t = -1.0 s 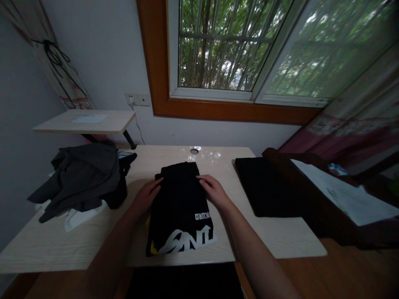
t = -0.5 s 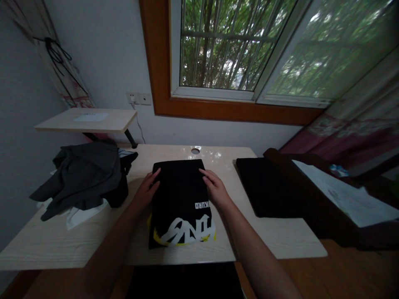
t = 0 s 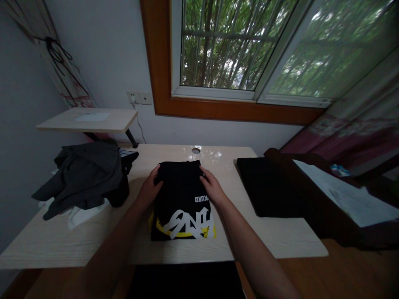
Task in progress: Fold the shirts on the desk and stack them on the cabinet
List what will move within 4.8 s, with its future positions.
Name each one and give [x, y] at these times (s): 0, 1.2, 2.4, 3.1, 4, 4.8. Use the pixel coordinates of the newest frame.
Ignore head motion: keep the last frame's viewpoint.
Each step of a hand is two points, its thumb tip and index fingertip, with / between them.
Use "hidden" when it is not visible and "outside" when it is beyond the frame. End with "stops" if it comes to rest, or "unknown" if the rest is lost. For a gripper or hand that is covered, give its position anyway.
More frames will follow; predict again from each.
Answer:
left hand: [163, 181]/[159, 164] [164, 181]/[168, 173] [165, 180]/[170, 170] [158, 193]/[163, 182] [147, 239]/[168, 227] [156, 241]/[168, 224]
right hand: [201, 177]/[199, 166] [197, 180]/[196, 172] [194, 170]/[192, 159] [201, 186]/[199, 175] [218, 229]/[208, 218] [217, 236]/[209, 230]

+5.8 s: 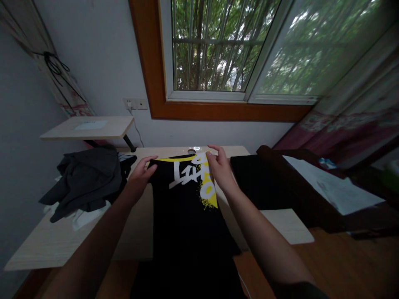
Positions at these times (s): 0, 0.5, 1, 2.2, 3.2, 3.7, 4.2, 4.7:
black T-shirt with white and yellow print: [186, 203] [184, 197] stops
left hand: [157, 166]/[157, 158] [175, 179]/[178, 170] [161, 195]/[168, 186] [161, 216]/[174, 211] [162, 192]/[162, 189] [162, 189]/[163, 189] [162, 188]/[162, 189] [162, 199]/[153, 185]
right hand: [208, 154]/[208, 148] [184, 177]/[182, 165] [202, 185]/[197, 176] [210, 209]/[203, 207] [201, 189]/[199, 185] [201, 184]/[199, 181] [200, 180]/[198, 176] [202, 195]/[204, 181]

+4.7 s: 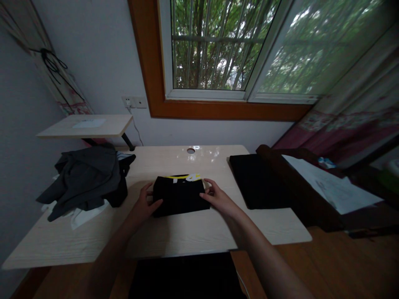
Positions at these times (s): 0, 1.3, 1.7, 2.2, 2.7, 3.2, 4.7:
black T-shirt with white and yellow print: [180, 196] [183, 204] stops
left hand: [161, 198]/[152, 184] [165, 193]/[161, 181] [162, 190]/[161, 181] [160, 187]/[165, 181] [180, 201]/[184, 189] [169, 197]/[170, 185] [167, 222]/[177, 211]
right hand: [201, 194]/[204, 180] [202, 199]/[198, 192] [202, 191]/[199, 188] [205, 187]/[200, 184] [186, 201]/[183, 188] [200, 195]/[197, 182] [205, 224]/[199, 214]

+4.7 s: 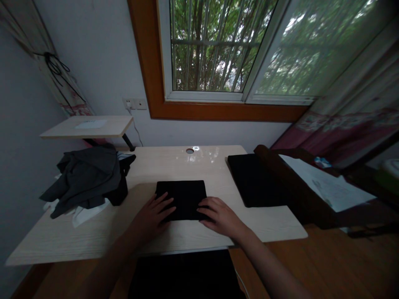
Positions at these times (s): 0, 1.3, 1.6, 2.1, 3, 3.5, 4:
black T-shirt with white and yellow print: [181, 200] [185, 208] [181, 197] [179, 196] [180, 196] [188, 195] [199, 199]
left hand: [166, 220]/[176, 209] [154, 194]/[157, 192] [157, 183]/[158, 181] [174, 193]/[178, 182] [160, 185]/[162, 179] [166, 197]/[170, 196] [181, 208]/[187, 199]
right hand: [203, 221]/[198, 211] [213, 184]/[210, 183] [201, 174]/[199, 175] [183, 187]/[180, 178] [197, 213]/[193, 205] [212, 189]/[206, 189] [209, 184]/[209, 178]

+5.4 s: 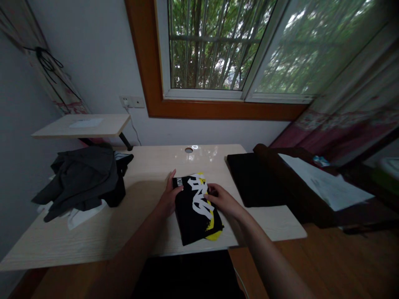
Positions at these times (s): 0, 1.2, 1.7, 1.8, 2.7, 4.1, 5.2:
black T-shirt with white and yellow print: [196, 208] [255, 174] [255, 180] stops
right hand: [205, 196]/[204, 186] [252, 160]/[252, 157] [260, 165]/[263, 162] [261, 170]/[265, 164] [243, 164]/[243, 157] [241, 194]/[246, 177] [240, 177]/[238, 169]

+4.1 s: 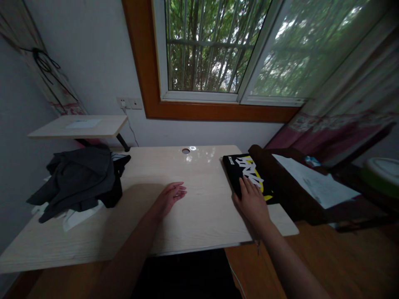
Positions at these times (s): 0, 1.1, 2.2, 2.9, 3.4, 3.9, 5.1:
dark grey shirt: [79, 179] [79, 179] [79, 179] [79, 179] [79, 179] [79, 175] [152, 185]
left hand: [180, 188]/[182, 184] [182, 191]/[184, 185] [182, 191]/[184, 186] [175, 187]/[178, 185] [159, 180]/[160, 178] [92, 186]/[84, 171] [213, 212]/[212, 219]
right hand: [236, 193]/[241, 176] [235, 177]/[233, 169] [241, 185]/[240, 175] [203, 193]/[199, 183] [201, 194]/[196, 185] [201, 194]/[196, 186] [202, 199]/[197, 184]

